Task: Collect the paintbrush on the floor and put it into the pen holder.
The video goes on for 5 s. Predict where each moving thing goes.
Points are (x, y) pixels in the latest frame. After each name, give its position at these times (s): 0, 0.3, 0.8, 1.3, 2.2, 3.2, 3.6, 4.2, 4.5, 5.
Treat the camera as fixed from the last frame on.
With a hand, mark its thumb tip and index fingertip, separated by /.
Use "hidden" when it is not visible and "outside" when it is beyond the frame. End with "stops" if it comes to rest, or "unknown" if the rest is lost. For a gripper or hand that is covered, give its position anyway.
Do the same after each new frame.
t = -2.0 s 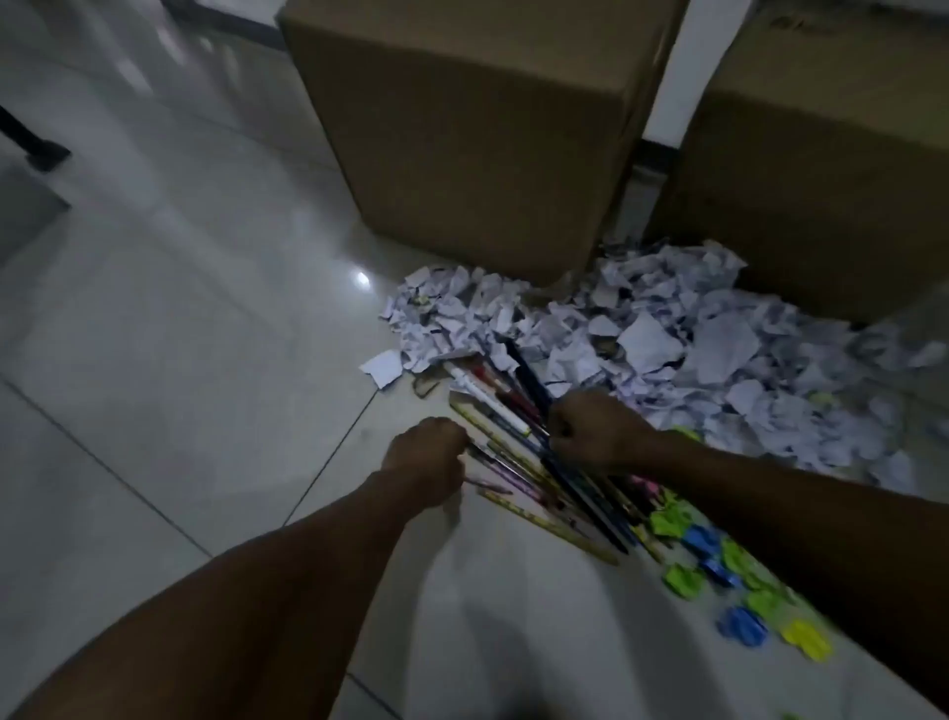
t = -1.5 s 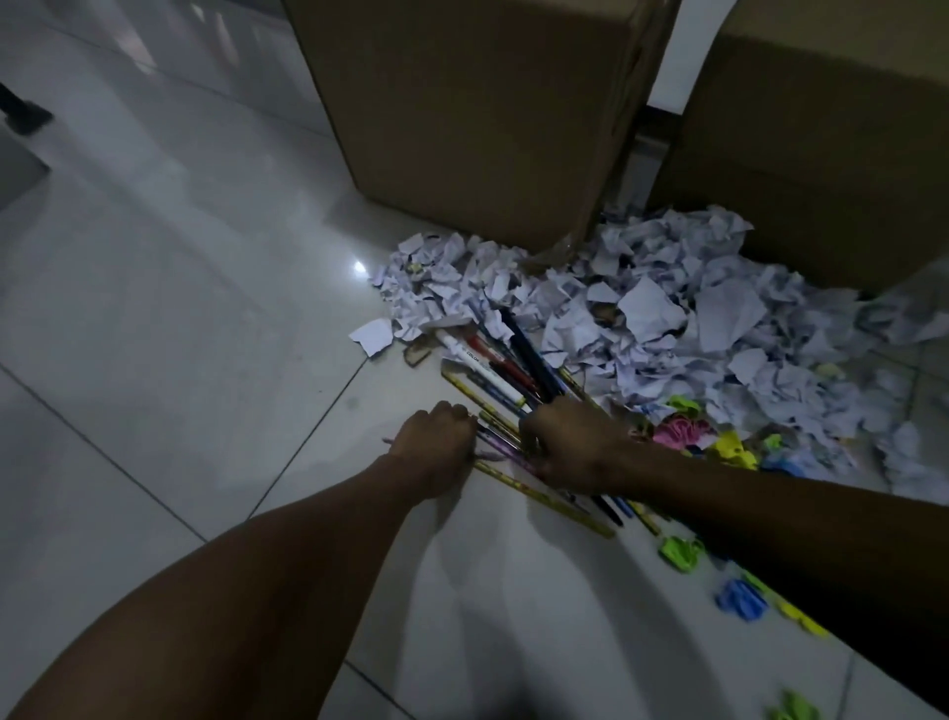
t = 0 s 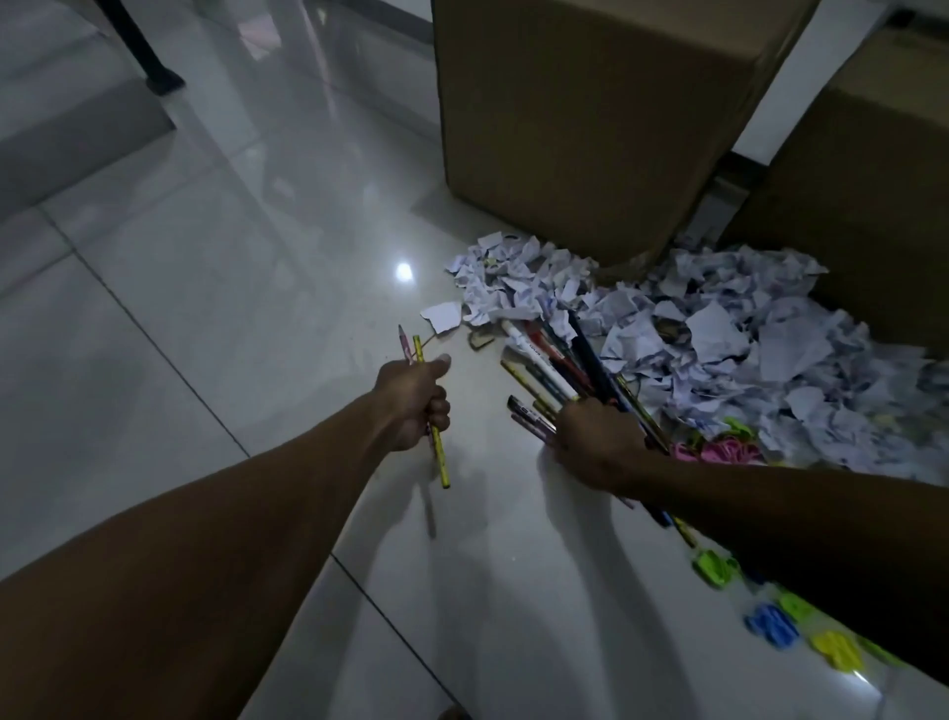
bunch of pink, white and yellow pens, pencils and brushes: (427, 407) (431, 414) (475, 399) (451, 422) (448, 421) (432, 424) (439, 422) (471, 408) (464, 413) (460, 417)
bunch of black and yellow brushes and pencils: (586, 393) (586, 393) (586, 393) (586, 393) (586, 393) (586, 393) (581, 422) (627, 400) (600, 417) (616, 406)
left hand: (444, 370)/(437, 376) (442, 373)/(453, 394) (493, 368)/(502, 388) (472, 383)/(473, 395) (457, 374)/(457, 398) (463, 393)/(449, 405) (467, 388)/(461, 404) (497, 373)/(489, 388) (491, 377)/(483, 394) (487, 381)/(477, 396)
right hand: (549, 432)/(560, 427) (553, 439)/(560, 429) (500, 402)/(510, 418) (566, 421)/(570, 412) (571, 431)/(577, 435) (555, 410)/(554, 408) (552, 410)/(555, 403) (623, 390)/(617, 388) (570, 415)/(588, 409) (593, 387)/(595, 388)

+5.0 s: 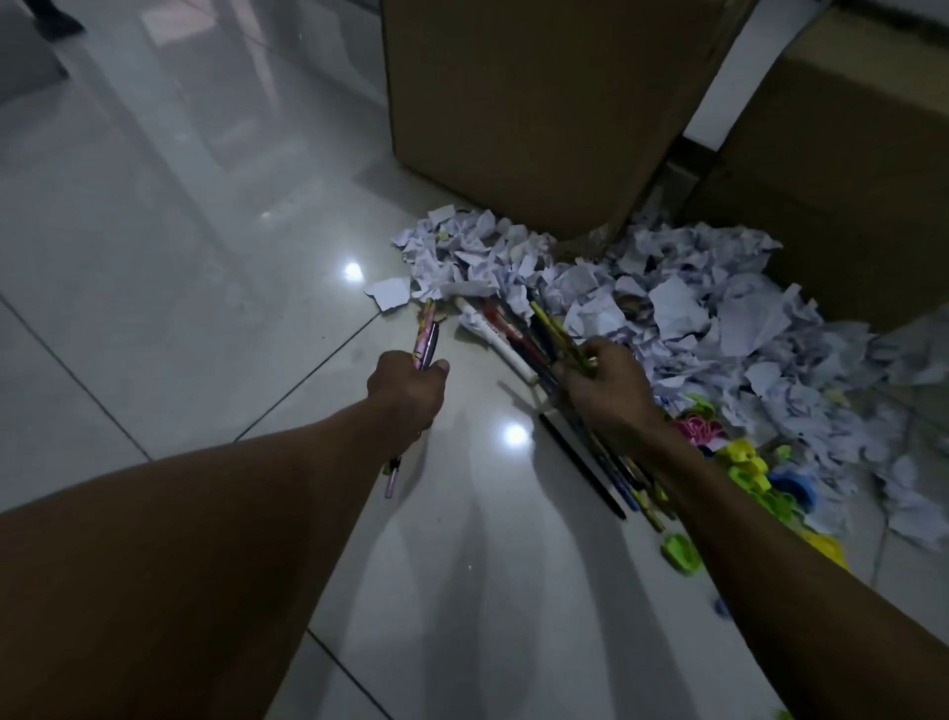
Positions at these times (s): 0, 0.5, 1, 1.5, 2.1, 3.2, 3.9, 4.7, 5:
bunch of pink, white and yellow pens, pencils and brushes: (411, 398) (470, 386) (443, 383) (475, 351) (473, 366) (489, 374) (484, 360) (490, 339) (473, 349)
bunch of black and yellow brushes and pencils: (586, 379) (617, 455) (613, 444) (654, 421) (627, 364) (638, 354) (611, 367) (623, 326) (584, 328)
left hand: (442, 360)/(430, 379) (505, 357)/(490, 374) (477, 352)/(462, 368) (512, 328)/(481, 340) (499, 345)/(482, 345) (544, 346)/(513, 358) (514, 341)/(514, 346) (525, 305)/(498, 322) (507, 322)/(490, 331)
right hand: (558, 364)/(561, 365) (576, 459)/(595, 455) (587, 435)/(584, 462) (620, 394)/(594, 400) (570, 357)/(589, 367) (592, 342)/(605, 374) (578, 375)/(602, 369) (575, 319)/(584, 342) (549, 325)/(576, 327)

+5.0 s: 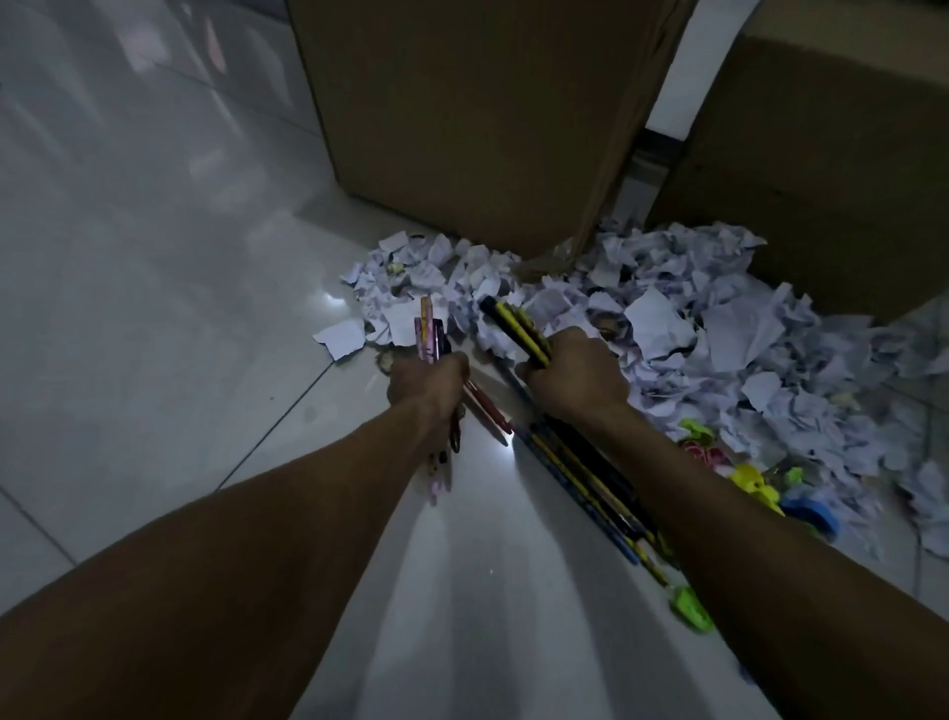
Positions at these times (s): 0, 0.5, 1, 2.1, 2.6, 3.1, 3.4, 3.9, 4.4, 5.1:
bunch of pink, white and yellow pens, pencils and brushes: (436, 396) (412, 410) (474, 450) (432, 441) (443, 457) (439, 445) (503, 439) (555, 493) (567, 422) (514, 416)
bunch of black and yellow brushes and pencils: (552, 368) (550, 389) (626, 431) (601, 483) (593, 476) (590, 474) (699, 450) (802, 515) (753, 487) (699, 494)
left hand: (469, 364)/(454, 372) (438, 386)/(440, 390) (497, 445)/(497, 434) (468, 421)/(461, 424) (471, 433)/(476, 439) (469, 412)/(469, 416) (557, 425)/(546, 422) (582, 501)/(604, 496) (605, 425)/(604, 419) (562, 380)/(562, 398)
right hand: (516, 362)/(547, 359) (531, 407)/(549, 380) (586, 431)/(587, 444) (585, 487)/(598, 479) (551, 483)/(587, 469) (556, 485)/(577, 482) (653, 443)/(647, 458) (754, 462)/(760, 478) (687, 472)/(703, 483) (645, 484)/(695, 488)

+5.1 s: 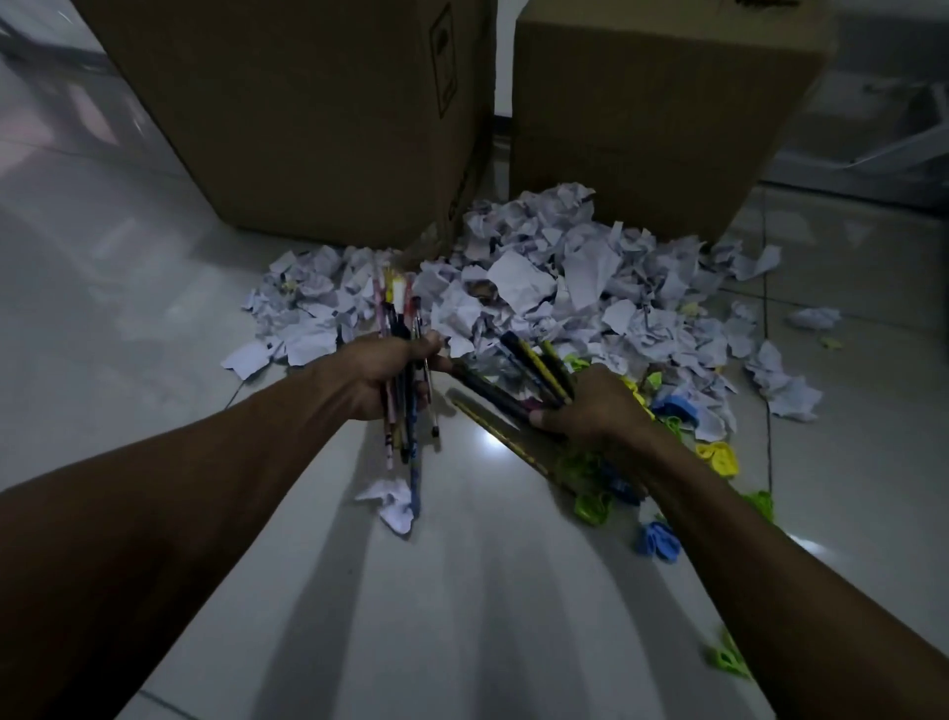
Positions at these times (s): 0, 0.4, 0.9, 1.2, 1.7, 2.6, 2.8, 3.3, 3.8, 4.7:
bunch of pink, white and yellow pens, pencils and brushes: (405, 383) (424, 381) (471, 441) (462, 431) (457, 319) (543, 220) (469, 223) (481, 309) (402, 336) (348, 383)
bunch of black and yellow brushes and pencils: (571, 408) (608, 387) (660, 365) (648, 367) (647, 330) (616, 317) (689, 277) (638, 214) (590, 268) (495, 382)
left hand: (440, 342)/(442, 357) (469, 356)/(458, 363) (500, 448)/(517, 434) (497, 434)/(505, 426) (492, 298)/(494, 309) (586, 202)/(590, 225) (512, 207)/(511, 219) (523, 294)/(534, 299) (426, 311)/(422, 311) (372, 359)/(367, 360)
right hand: (528, 413)/(567, 404) (561, 377)/(563, 386) (636, 349)/(615, 342) (614, 350)/(591, 334) (618, 283)/(616, 298) (584, 294)/(565, 301) (649, 236)/(651, 259) (562, 187)/(569, 198) (533, 279)/(558, 301) (495, 386)/(498, 371)

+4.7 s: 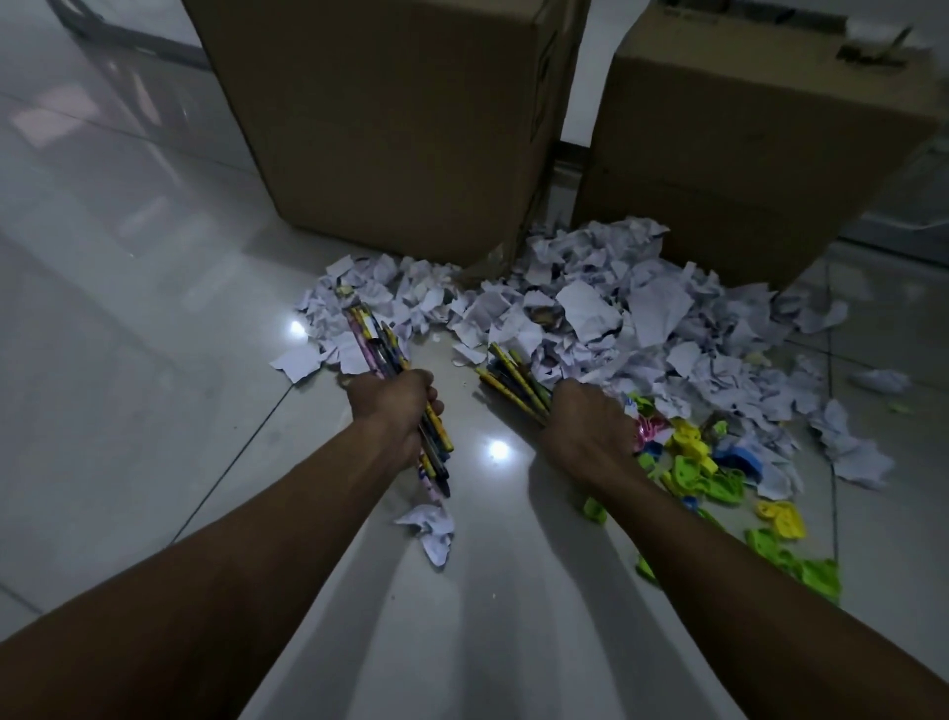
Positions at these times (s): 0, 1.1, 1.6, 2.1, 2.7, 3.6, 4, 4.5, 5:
bunch of pink, white and yellow pens, pencils and brushes: (403, 399) (452, 376) (594, 322) (705, 124) hidden hidden hidden hidden hidden
bunch of black and yellow brushes and pencils: (552, 413) (698, 344) (772, 329) (876, 198) hidden hidden hidden hidden hidden
left hand: (431, 377)/(425, 378) (480, 355)/(480, 362) (633, 306)/(632, 312) (769, 107)/(757, 123) unknown
right hand: (552, 418)/(555, 402) (663, 319)/(648, 339) (773, 277)/(767, 267) (919, 74)/outside unknown

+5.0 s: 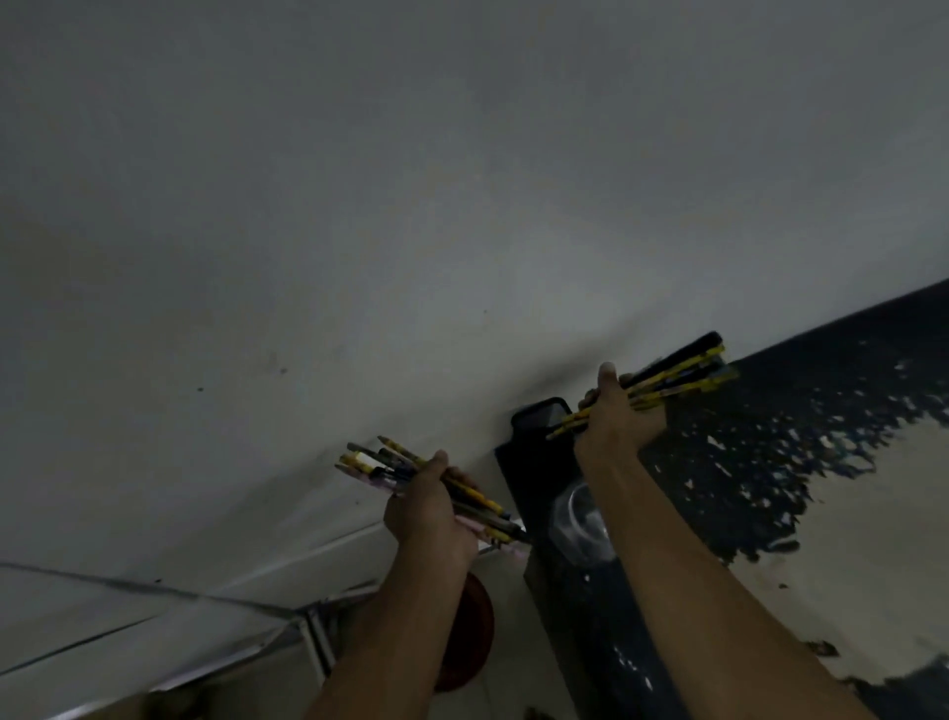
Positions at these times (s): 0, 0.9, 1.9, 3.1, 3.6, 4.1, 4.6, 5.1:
bunch of pink, white and yellow pens, pencils and brushes: (433, 496) (436, 497) (449, 473) (534, 421) (526, 411) (542, 409) (545, 423) (545, 423)
bunch of black and yellow brushes and pencils: (649, 384) (578, 398) (568, 415) stops
left hand: (452, 457)/(448, 467) (454, 456)/(452, 466) (460, 439)/(460, 448) (541, 401)/(518, 391) (551, 405)/(520, 400) (592, 405)/(522, 397) (520, 394)/(485, 391) (269, 615)/(275, 604)
right hand: (603, 369)/(624, 377) (534, 400)/(558, 391) (570, 385)/(595, 368) (579, 447)/(580, 433) (583, 443)/(582, 434) (589, 436)/(596, 400) (601, 409)/(614, 368) (386, 584)/(385, 538)

